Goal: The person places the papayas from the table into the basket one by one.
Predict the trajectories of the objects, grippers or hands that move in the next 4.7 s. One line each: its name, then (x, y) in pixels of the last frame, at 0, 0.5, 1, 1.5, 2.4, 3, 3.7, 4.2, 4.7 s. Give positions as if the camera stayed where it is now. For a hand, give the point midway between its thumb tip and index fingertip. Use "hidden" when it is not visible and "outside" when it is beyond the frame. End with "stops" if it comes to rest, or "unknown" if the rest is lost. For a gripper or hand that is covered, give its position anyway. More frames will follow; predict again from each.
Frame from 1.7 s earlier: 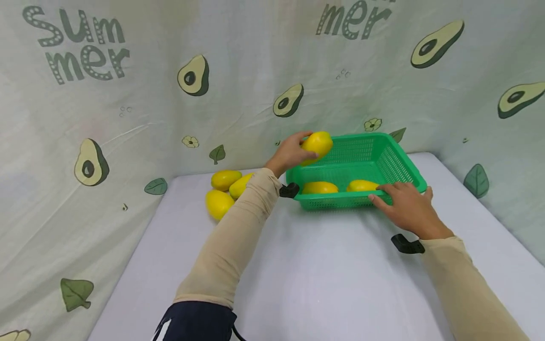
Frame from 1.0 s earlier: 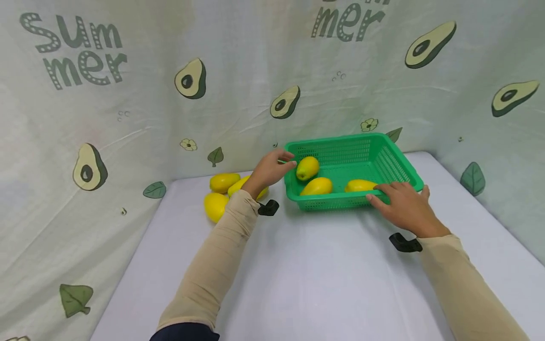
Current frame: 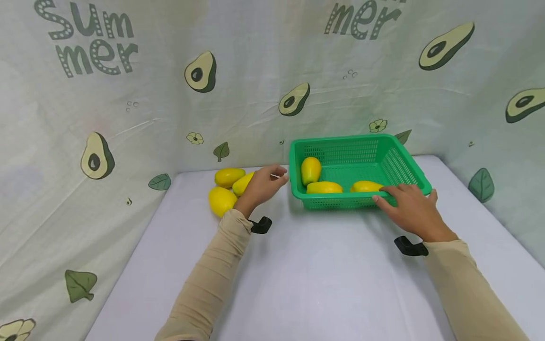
left hand: (289, 174) (272, 182) (261, 191) (230, 197) (222, 203) (217, 206) (213, 207) (211, 206) (215, 197)

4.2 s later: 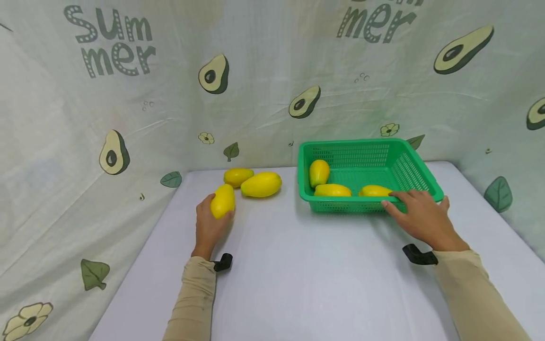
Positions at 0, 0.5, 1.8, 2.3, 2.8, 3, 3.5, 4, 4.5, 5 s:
large yellow papaya: (223, 202) (228, 195) (285, 162) (315, 155) (338, 152) (344, 151) (361, 149) (377, 144) (384, 146) (372, 167)
left hand: (220, 204) (224, 195) (285, 158) (318, 150) (344, 148) (349, 147) (367, 144) (382, 140) (390, 139) (369, 144)

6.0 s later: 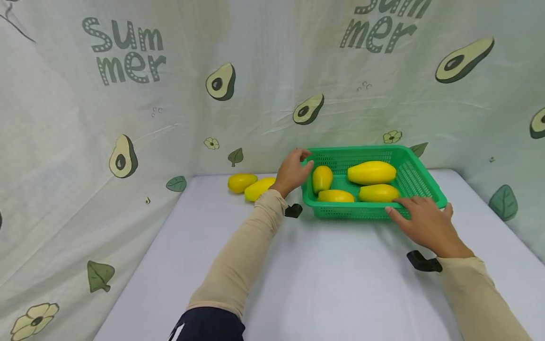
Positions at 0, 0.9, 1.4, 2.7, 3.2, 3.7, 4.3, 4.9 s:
large yellow papaya: (264, 189) (267, 189) (268, 190) (274, 184) (276, 177) (277, 172) (284, 164) (290, 156)
left hand: (314, 158) (274, 181) (270, 187) (275, 185) (275, 177) (276, 167) (283, 155) (288, 148)

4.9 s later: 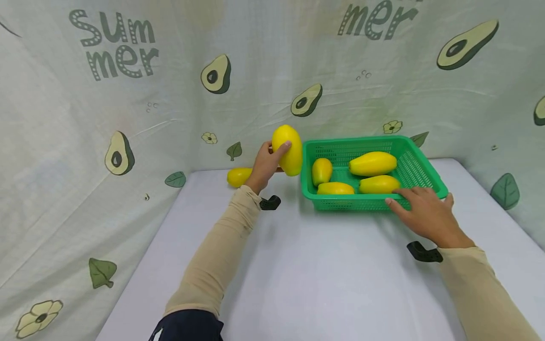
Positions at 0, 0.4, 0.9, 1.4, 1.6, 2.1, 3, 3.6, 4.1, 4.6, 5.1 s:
large yellow papaya: (288, 150) (296, 148) (307, 144) (317, 140) (321, 138) (327, 136) (350, 168) stops
left hand: (286, 142) (294, 138) (304, 134) (314, 128) (321, 125) (325, 122) (321, 132) (290, 142) (262, 154) (250, 166) (248, 170)

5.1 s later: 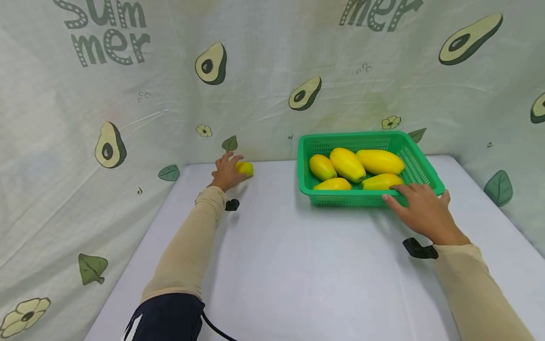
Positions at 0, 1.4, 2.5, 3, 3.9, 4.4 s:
small yellow papaya: (239, 170) (239, 171) (249, 153) (271, 143) (308, 136) (324, 143)
left hand: (244, 165) (237, 170) (249, 148) (272, 136) (311, 129) (328, 137)

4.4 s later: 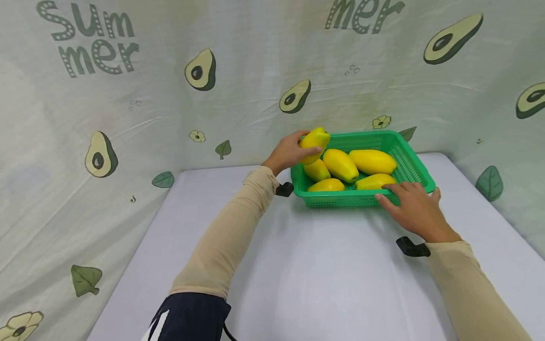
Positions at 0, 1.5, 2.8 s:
small yellow papaya: (313, 145) (343, 175) (351, 181)
left hand: (318, 139) (350, 157) (296, 164)

